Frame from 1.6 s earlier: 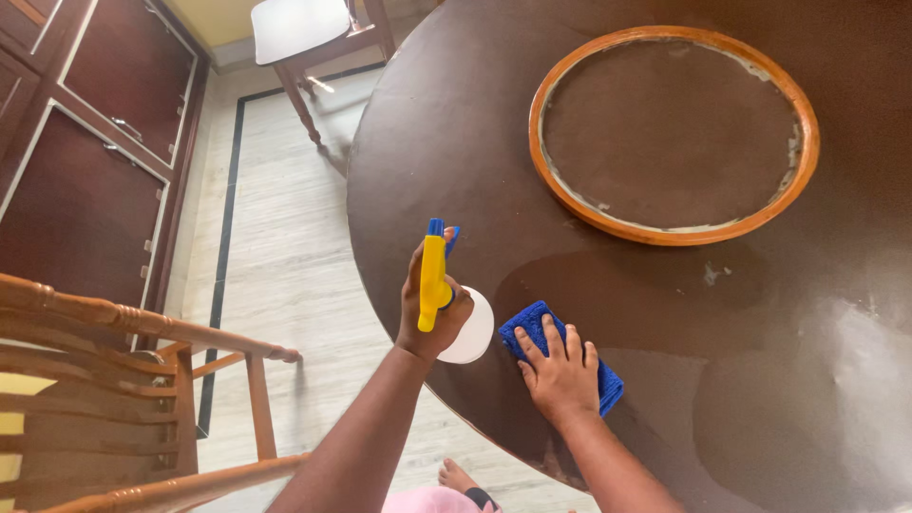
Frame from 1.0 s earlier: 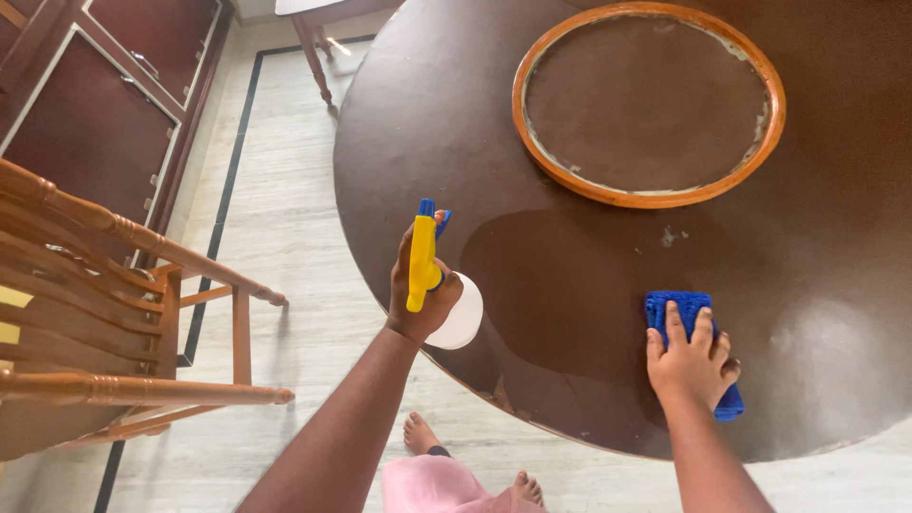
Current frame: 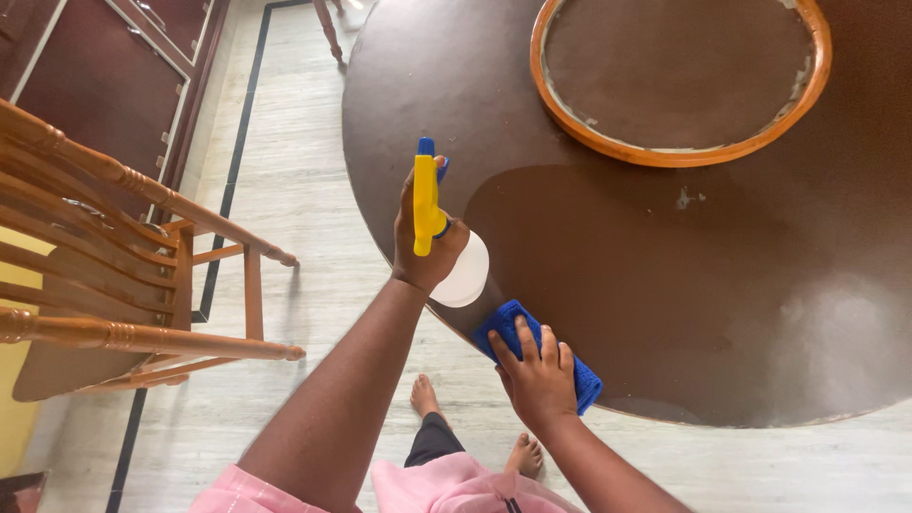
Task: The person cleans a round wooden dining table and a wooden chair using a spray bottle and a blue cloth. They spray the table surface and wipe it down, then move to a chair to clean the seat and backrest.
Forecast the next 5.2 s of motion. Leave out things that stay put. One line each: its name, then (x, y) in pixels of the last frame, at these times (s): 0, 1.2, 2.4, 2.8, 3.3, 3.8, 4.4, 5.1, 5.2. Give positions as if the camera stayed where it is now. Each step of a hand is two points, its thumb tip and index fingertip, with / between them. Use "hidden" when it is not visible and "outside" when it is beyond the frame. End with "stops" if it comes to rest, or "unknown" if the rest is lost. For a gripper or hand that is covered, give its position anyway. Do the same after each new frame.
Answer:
white spray bottle with yellow and blue trigger head: (443, 235) (459, 257) (371, 258) (366, 255) (362, 243) (409, 271) (483, 298) (571, 255) (574, 256)
folded blue cloth: (539, 355) (737, 394) (512, 340) (498, 334) (565, 226) (598, 263) (618, 257) (714, 268) (733, 272)
left hand: (455, 219)/(424, 161) (474, 248)/(450, 192) (383, 249)/(350, 195) (378, 248)/(347, 194) (380, 239)/(354, 183) (430, 275)/(431, 209) (516, 300)/(532, 244) (579, 260)/(592, 196) (581, 261)/(595, 198)
right hand: (500, 367)/(493, 334) (698, 367)/(715, 338) (481, 364)/(460, 342) (467, 358)/(445, 337) (531, 235)/(526, 202) (561, 266)/(563, 233) (578, 255)/(583, 222) (676, 265)/(676, 238) (700, 265)/(703, 242)

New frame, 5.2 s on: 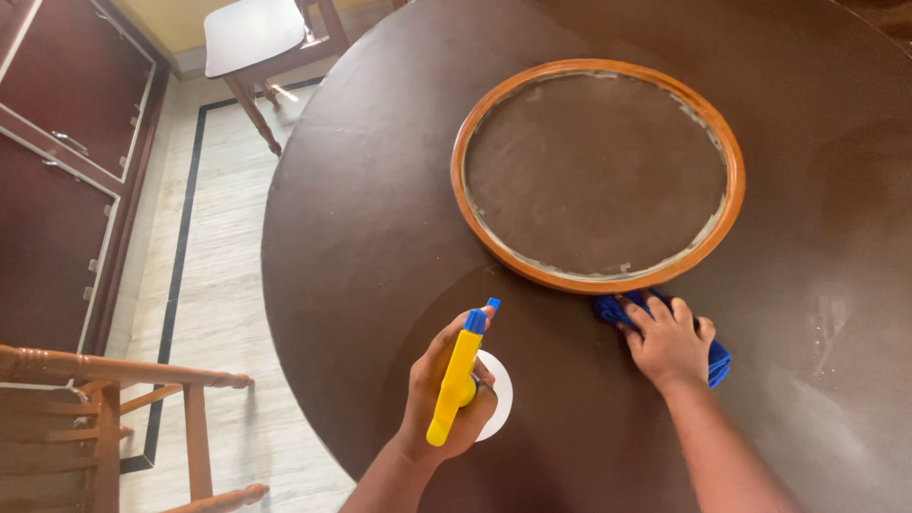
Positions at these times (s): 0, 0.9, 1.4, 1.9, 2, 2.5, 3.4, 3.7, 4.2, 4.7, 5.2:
white spray bottle with yellow and blue trigger head: (467, 388) (489, 378) (507, 387) (490, 385) (485, 384) (362, 452) (284, 445) (248, 435) (250, 417) (263, 415) (241, 418)
folded blue cloth: (663, 336) outside (731, 427) (698, 501) (775, 490) (878, 470) (547, 330) (447, 294) (390, 422) (433, 450) (507, 290)
left hand: (479, 387)/(478, 320) (498, 374)/(494, 311) (515, 377)/(514, 318) (502, 377)/(495, 319) (496, 372)/(494, 315) (383, 438)/(371, 367) (302, 445)/(310, 379) (275, 425)/(276, 363) (270, 404)/(269, 352) (284, 406)/(284, 354) (259, 413)/(270, 360)
right hand: (629, 332)/(628, 305) (897, 399)/outside (680, 405)/(692, 371) (656, 507)/(641, 453) (722, 485)/(727, 442) (847, 446)/(886, 431) (509, 311)/(523, 281) (409, 296)/(410, 262) (363, 452)/(337, 427) (404, 478)/(383, 449) (470, 283)/(475, 254)

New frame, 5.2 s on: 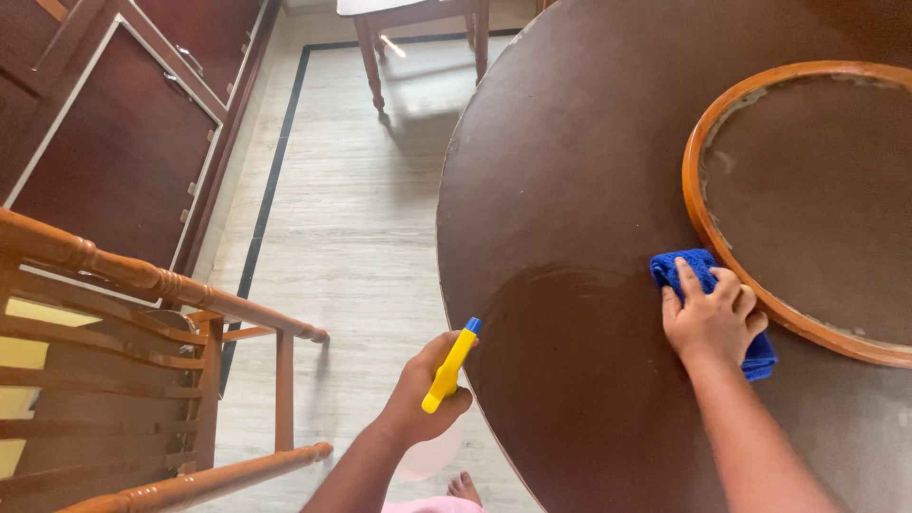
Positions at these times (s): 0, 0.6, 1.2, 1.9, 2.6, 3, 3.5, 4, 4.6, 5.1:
white spray bottle with yellow and blue trigger head: (440, 398) (459, 356) (422, 339) (434, 331) (465, 305) (463, 301) (455, 298) (448, 293) (423, 282) (411, 306)
folded blue cloth: (712, 313) (709, 304) (529, 359) (542, 244) (717, 312) (699, 222) (529, 236) (520, 215) (664, 179) (659, 248)
left hand: (459, 396)/(472, 343) (482, 350)/(486, 302) (442, 330)/(444, 283) (449, 326)/(445, 276) (493, 307)/(500, 257) (488, 301)/(492, 248) (468, 303)/(456, 237) (473, 284)/(457, 235) (448, 277)/(440, 219) (431, 299)/(431, 236)
right hand: (663, 297)/(674, 266) (665, 275)/(685, 250) (491, 377)/(474, 345) (504, 253)/(499, 221) (679, 284)/(701, 261) (660, 193)/(684, 170) (493, 256)/(478, 224) (481, 233)/(469, 204) (627, 160)/(647, 136) (616, 234)/(634, 204)

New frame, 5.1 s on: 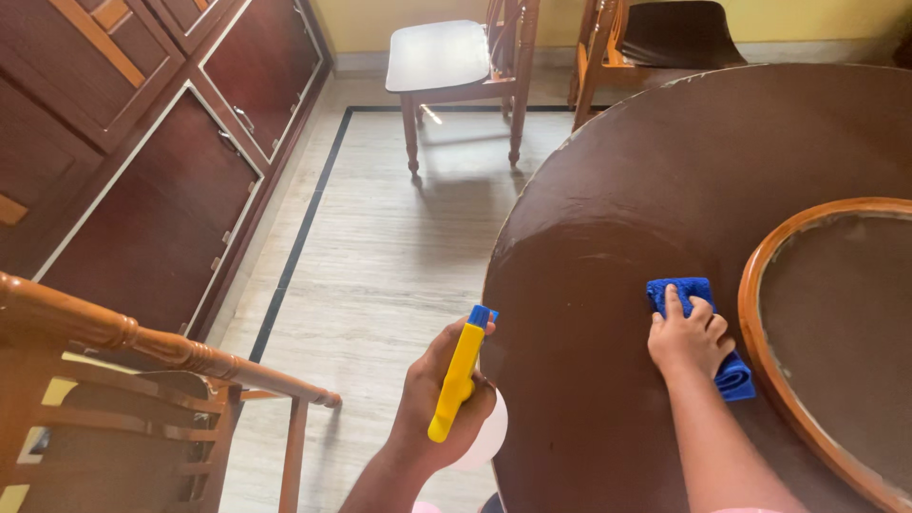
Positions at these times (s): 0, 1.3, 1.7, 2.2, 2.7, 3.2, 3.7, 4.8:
white spray bottle with yellow and blue trigger head: (465, 396) outside outside outside outside outside outside outside
folded blue cloth: (698, 338) (850, 484) outside outside outside outside outside outside
left hand: (484, 389)/(488, 326) (572, 493)/(571, 413) outside/(585, 445) outside/(618, 467) outside outside/(866, 498) outside/(878, 481) outside/(899, 475)
right hand: (654, 320)/(671, 291) (789, 456)/(805, 424) outside/(664, 484) outside outside outside outside outside

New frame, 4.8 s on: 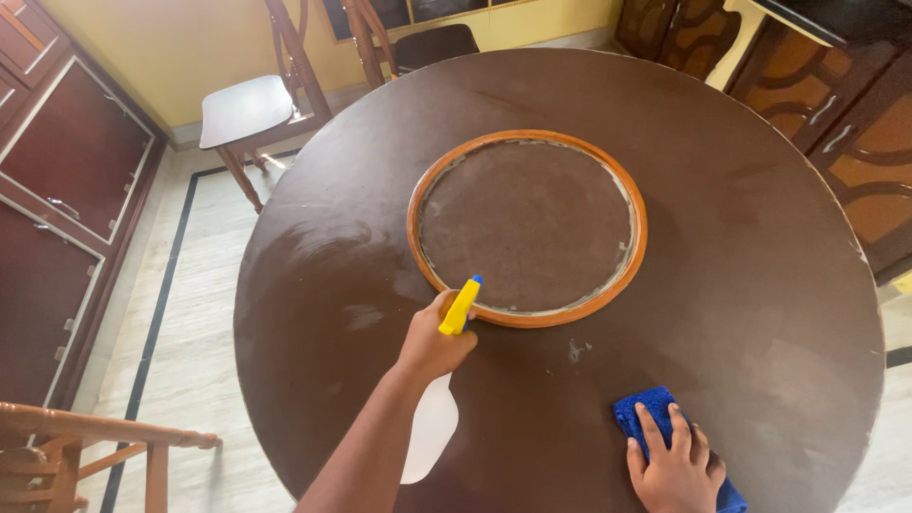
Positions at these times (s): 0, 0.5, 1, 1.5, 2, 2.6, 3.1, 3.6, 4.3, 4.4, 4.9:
white spray bottle with yellow and blue trigger head: (439, 370) (409, 284) (373, 271) stops
folded blue cloth: (675, 453) (661, 453) (667, 452) (707, 387) (539, 329) (573, 268) (635, 215) (628, 224) (563, 294) (554, 300) (508, 299)
left hand: (469, 330)/(468, 300) (423, 270)/(416, 228) (410, 293)/(342, 256) (477, 363)/(444, 329) (479, 349)/(438, 321) (484, 346)/(441, 317) (488, 346)/(452, 316) (489, 340)/(463, 321) (483, 336)/(456, 315) (481, 337)/(452, 312) (477, 341)/(443, 311)
right hand: (634, 440)/(643, 407) (635, 454)/(647, 427) (643, 449)/(654, 426) (683, 379)/(709, 359) (510, 355)/(494, 326) (540, 285)/(531, 257) (597, 220)/(599, 198) (593, 231)/(594, 204) (526, 307)/(521, 277) (515, 317)/(509, 287) (483, 328)/(457, 308)

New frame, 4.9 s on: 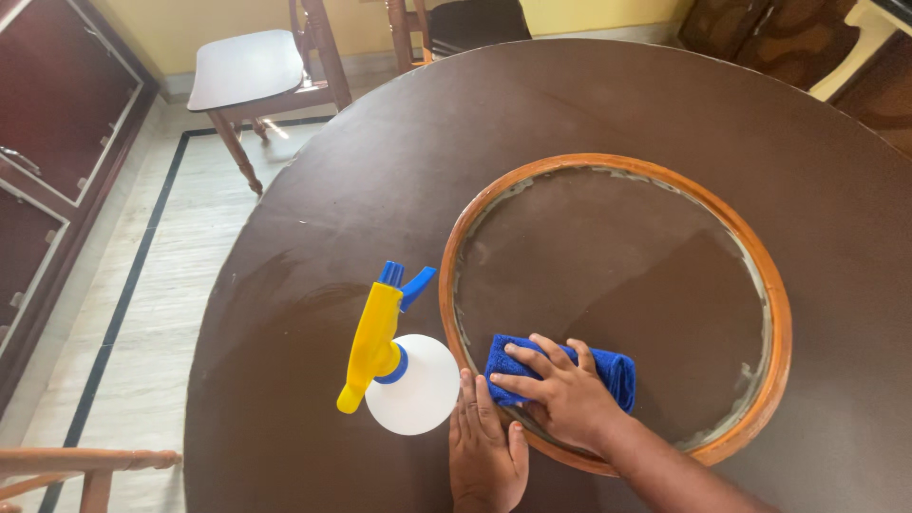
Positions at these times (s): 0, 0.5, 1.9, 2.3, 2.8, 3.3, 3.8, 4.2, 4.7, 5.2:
folded blue cloth: (560, 375) (515, 268) (719, 353) (596, 401) (579, 298) (704, 281) (586, 395) (539, 364) (528, 220) (683, 227)
left hand: (513, 423)/(474, 379) (512, 430)/(473, 379) (521, 426)/(460, 374) (523, 434)/(461, 380) (525, 434)/(448, 378) (526, 432)/(449, 376) (511, 433)/(456, 377) (518, 437)/(454, 378) (517, 431)/(446, 385) (517, 431)/(457, 384)
right hand: (523, 407)/(492, 376) (482, 296)/(456, 270) (667, 335)/(685, 299) (544, 398)/(535, 368) (530, 288)/(528, 266) (663, 250)/(670, 231) (532, 390)/(532, 357) (490, 382)/(474, 353) (481, 217)/(475, 199) (642, 201)/(648, 185)

